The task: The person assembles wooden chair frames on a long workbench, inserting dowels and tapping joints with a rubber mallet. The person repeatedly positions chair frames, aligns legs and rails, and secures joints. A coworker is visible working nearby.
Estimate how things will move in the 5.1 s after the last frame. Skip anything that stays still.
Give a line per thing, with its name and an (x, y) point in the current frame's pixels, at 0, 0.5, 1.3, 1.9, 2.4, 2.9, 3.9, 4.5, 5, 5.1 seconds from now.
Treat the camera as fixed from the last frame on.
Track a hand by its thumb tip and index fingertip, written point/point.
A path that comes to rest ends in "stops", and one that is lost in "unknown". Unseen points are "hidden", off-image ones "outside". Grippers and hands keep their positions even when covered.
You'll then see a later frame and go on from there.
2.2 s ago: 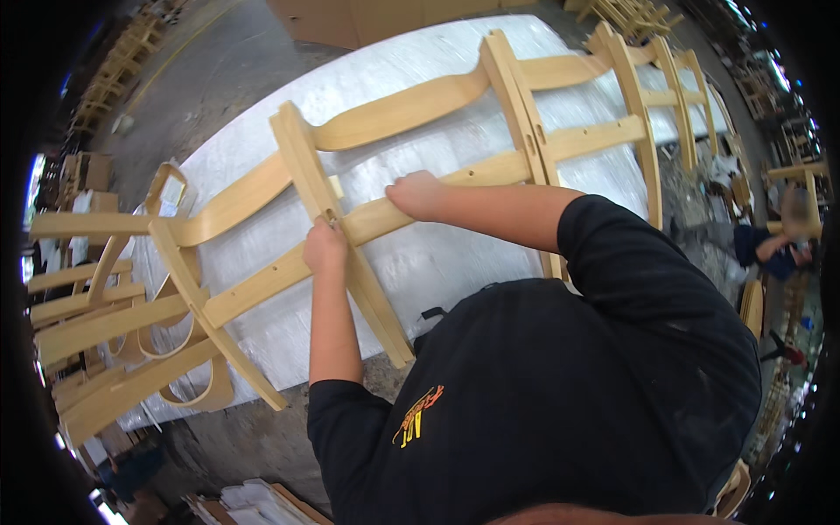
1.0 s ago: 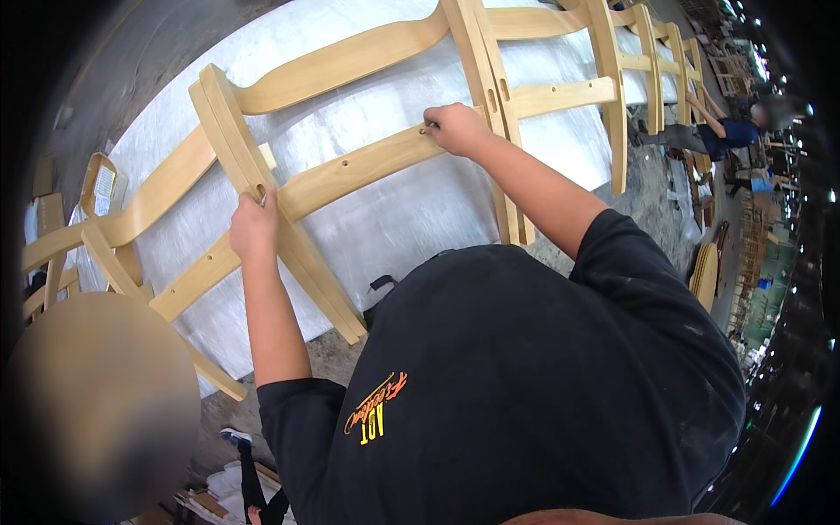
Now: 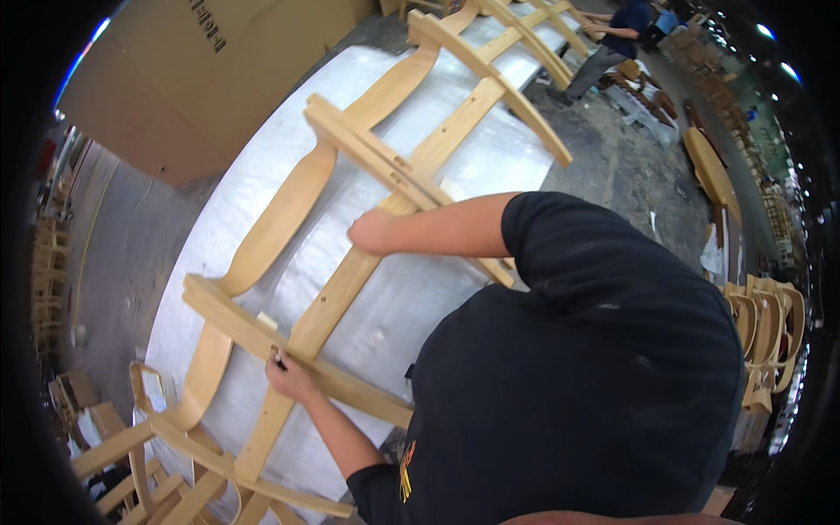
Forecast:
small metal wrench: (280, 360) (278, 368) (272, 374) (328, 269) (385, 185) stops
small dark hex key tool: hidden hidden (454, 244) (414, 253) (347, 257) (350, 256) hidden hidden hidden (356, 239)
left hand: (279, 354)/(274, 356) (278, 352)/(272, 356) (265, 359)/(265, 365) (424, 249)/(414, 250) (345, 242)/(352, 265) (353, 236)/(366, 254) (354, 244)/(355, 244) (357, 244)/(353, 238) (349, 245)/(350, 251) (351, 242)/(349, 253)
right hand: (352, 255)/(362, 246) (369, 262)/(379, 256) (446, 253)/(453, 250) (423, 243)/(423, 246) (394, 178)/(395, 175) (395, 187)/(395, 183) (394, 186)/(399, 175) (389, 184)/(390, 172) (386, 186)/(388, 185) (391, 187)/(390, 187)

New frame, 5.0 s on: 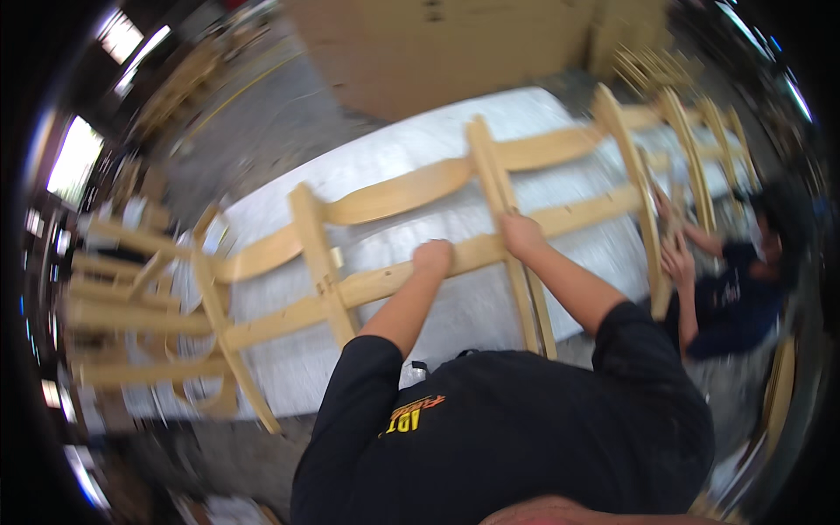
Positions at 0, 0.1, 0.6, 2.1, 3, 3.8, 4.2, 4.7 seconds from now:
small dark hex key tool: hidden (457, 248) hidden hidden (423, 273) (585, 268) (570, 206) (566, 203)
left hand: (448, 248)/(446, 253) (451, 247)/(444, 253) (450, 252)/(437, 256) (452, 250)/(438, 257) (438, 269)/(436, 283) (553, 281)/(552, 256) (511, 220)/(496, 230) (512, 215)/(502, 228)
right hand: (508, 226)/(510, 227) (511, 230)/(511, 229) (504, 234)/(506, 233) (515, 219)/(522, 215) (516, 223)/(524, 221) (573, 273)/(575, 272) (573, 207)/(573, 205) (574, 210)/(573, 208)

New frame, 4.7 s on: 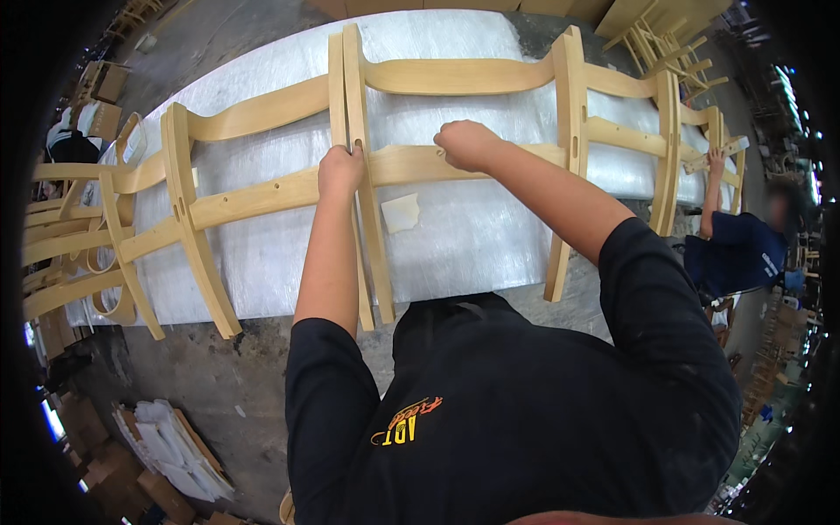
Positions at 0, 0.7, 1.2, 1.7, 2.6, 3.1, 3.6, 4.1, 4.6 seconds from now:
small metal wrench: (353, 150) (363, 142) hidden hidden hidden (353, 157) (354, 160) (350, 159) (449, 147)
small dark hex key tool: (440, 142) hidden hidden hidden (488, 165) (521, 152) (509, 148) (499, 159) (486, 173)
left hand: (359, 147)/(350, 160) (366, 151)/(354, 150) (358, 152)/(350, 151) (365, 153)/(362, 159) (369, 145)/(358, 155) (362, 150)/(357, 146) (364, 152)/(357, 151) (359, 149)/(351, 153) (491, 172)/(485, 164)
right hand: (448, 153)/(450, 150) (442, 156)/(450, 154) (441, 151)/(444, 154) (442, 150)/(437, 142) (475, 170)/(483, 166) (523, 153)/(524, 152) (514, 153)/(522, 152) (513, 152)/(517, 149) (504, 168)/(510, 170)

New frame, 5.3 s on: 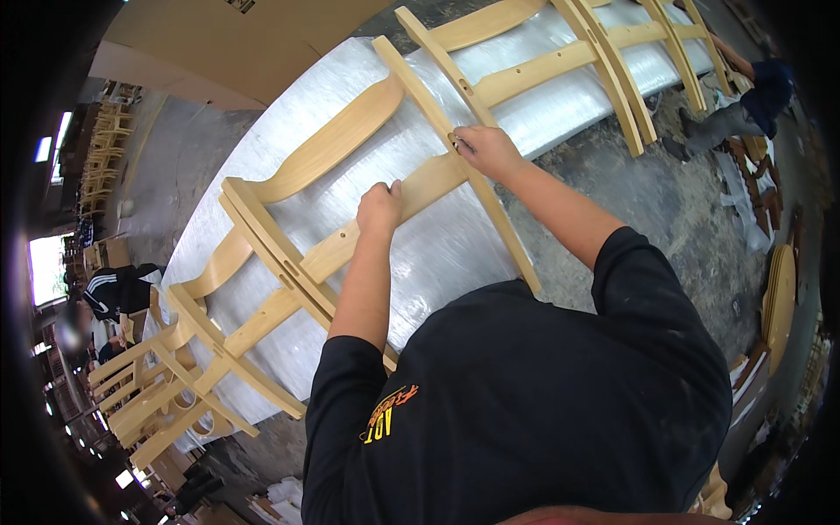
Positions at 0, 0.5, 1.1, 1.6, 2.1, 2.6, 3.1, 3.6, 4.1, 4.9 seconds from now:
small dark hex key tool: (391, 189) (385, 177) (387, 189) (389, 185) (389, 184) (388, 192) (388, 194) (375, 172) (367, 184) (371, 185)
left hand: (399, 183)/(388, 197) (397, 191)/(390, 184) (397, 190)/(383, 193) (396, 191)/(379, 189) (402, 186)/(382, 186) (400, 187)/(383, 192) (397, 192)/(380, 200) (379, 166)/(374, 178) (368, 182)/(365, 195) (374, 181)/(371, 193)
right hand: (458, 143)/(456, 135) (459, 152)/(462, 148) (451, 149)/(454, 150) (456, 148)/(455, 148) (453, 150)/(455, 145) (454, 152)/(455, 149) (458, 155)/(458, 156) (454, 144)/(463, 148) (462, 144)/(471, 143) (464, 143)/(482, 140)

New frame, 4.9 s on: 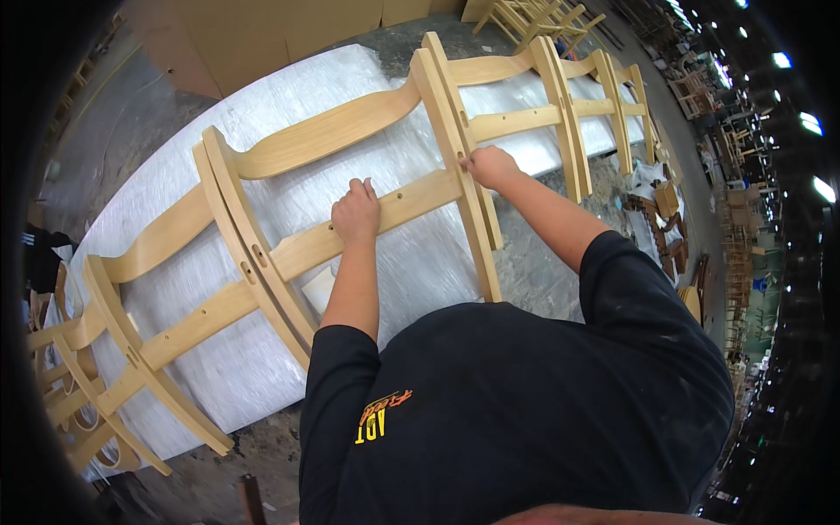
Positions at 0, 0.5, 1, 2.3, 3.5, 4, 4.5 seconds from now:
small metal wrench: (466, 163) (466, 163) (464, 162) (469, 117) (458, 113) (460, 125) (462, 139)
small dark hex key tool: (364, 184) (362, 184) (364, 183) (341, 176) (322, 187) (522, 144) (504, 113)
left hand: (369, 179)/(360, 193) (368, 180)/(359, 193) (369, 179)/(359, 191) (340, 173)/(337, 188) (338, 175)/(333, 183) (526, 144)/(519, 148) (468, 124)/(460, 136)
right hand: (464, 164)/(477, 165) (462, 163)/(478, 169) (459, 162)/(470, 165) (472, 116)/(470, 116) (453, 113)/(466, 108) (526, 140)/(521, 141) (505, 113)/(502, 112)

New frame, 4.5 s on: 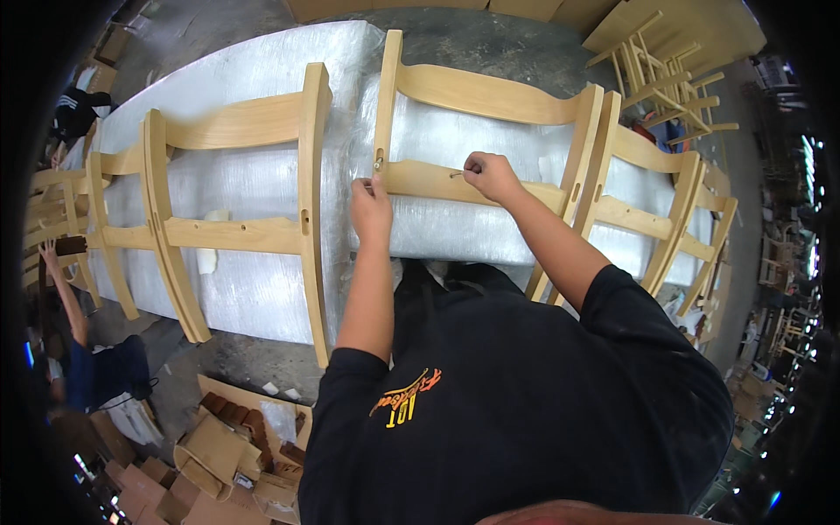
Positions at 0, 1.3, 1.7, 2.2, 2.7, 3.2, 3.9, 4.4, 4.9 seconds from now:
small metal wrench: (369, 186) hidden hidden hidden (373, 153) (373, 161) (366, 162) (479, 177) (577, 201)
small dark hex key tool: (465, 172) hidden hidden hidden (503, 167) (526, 187) (510, 184) (485, 171) (520, 174)
left hand: (382, 172)/(375, 180) (387, 161)/(382, 153) (384, 164)/(385, 161) (381, 161)/(378, 159) (380, 156)/(370, 169) (377, 159)/(370, 173) (363, 157)/(361, 171) (489, 176)/(475, 186) (533, 182)/(509, 183)
right hand: (463, 172)/(465, 169) (453, 169)/(467, 165) (448, 173)/(456, 166) (448, 171)/(452, 160) (499, 167)/(501, 165) (524, 185)/(525, 183) (518, 188)/(519, 187) (522, 179)/(527, 188) (576, 198)/(578, 199)

